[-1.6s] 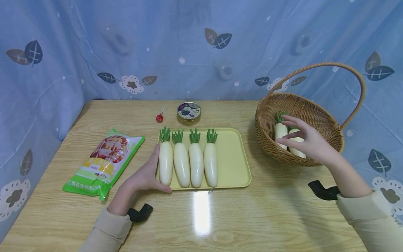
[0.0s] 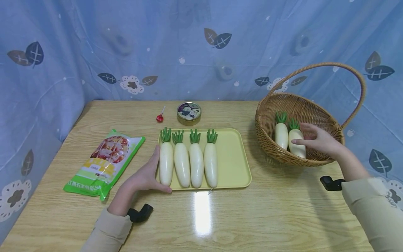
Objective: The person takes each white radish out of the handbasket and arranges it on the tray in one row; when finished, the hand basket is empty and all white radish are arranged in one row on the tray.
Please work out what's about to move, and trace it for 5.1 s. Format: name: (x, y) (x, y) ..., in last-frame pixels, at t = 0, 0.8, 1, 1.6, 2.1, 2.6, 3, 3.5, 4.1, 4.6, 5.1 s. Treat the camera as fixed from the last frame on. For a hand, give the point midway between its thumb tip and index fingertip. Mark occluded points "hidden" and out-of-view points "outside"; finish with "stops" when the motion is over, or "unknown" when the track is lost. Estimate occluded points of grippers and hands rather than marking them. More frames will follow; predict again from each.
white radish with green top: (297, 142) (297, 142) (296, 142) (297, 142) (300, 141) (305, 136) (309, 133) (306, 134) (298, 138) (287, 144) (279, 149)
right hand: (300, 132) (296, 134) (295, 135) (295, 135) (299, 132) (305, 126) (309, 121) (306, 120) (299, 125) (286, 131) (278, 136)

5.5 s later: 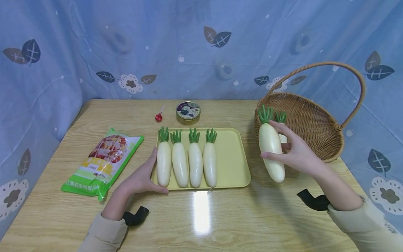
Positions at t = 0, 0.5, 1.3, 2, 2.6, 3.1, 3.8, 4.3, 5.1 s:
white radish with green top: (271, 150) (259, 154) (241, 160) (229, 162) (224, 163) stops
right hand: (268, 137) (254, 142) (237, 150) (225, 152) (221, 153) (217, 153) (218, 154) (221, 153) (230, 147)

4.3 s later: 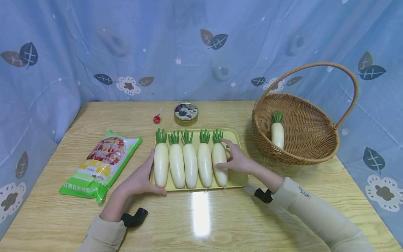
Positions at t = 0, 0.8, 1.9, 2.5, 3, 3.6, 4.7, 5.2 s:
right hand: (219, 153) (227, 147) (252, 134) (280, 117) (286, 111) (282, 104) (278, 116) (277, 125)

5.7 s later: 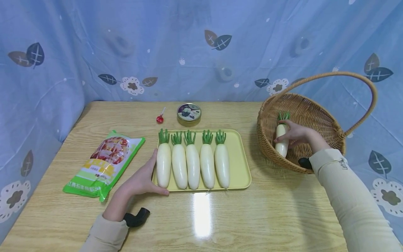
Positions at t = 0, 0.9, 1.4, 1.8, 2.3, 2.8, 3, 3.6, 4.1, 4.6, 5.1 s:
white radish with green top: (282, 139) (283, 129) (285, 125) (290, 122) (292, 121) (294, 124) (295, 126) (297, 128) (296, 131) (287, 137) (279, 141)
right hand: (280, 131) (281, 119) (285, 113) (289, 108) (292, 107) (294, 110) (293, 112) (295, 114) (294, 115) (286, 121) (277, 125)

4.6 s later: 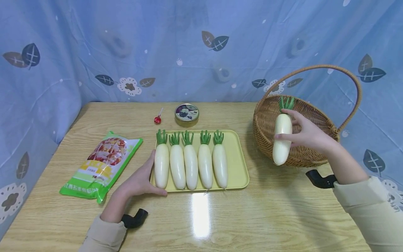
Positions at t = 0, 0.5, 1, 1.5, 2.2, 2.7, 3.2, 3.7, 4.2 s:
white radish with green top: (282, 138) (274, 142) (273, 142) (265, 147) (247, 157) (238, 164) (236, 167) stops
right hand: (283, 122) (274, 126) (271, 126) (262, 131) (243, 144) (233, 152) (230, 155) (228, 154) (227, 153)

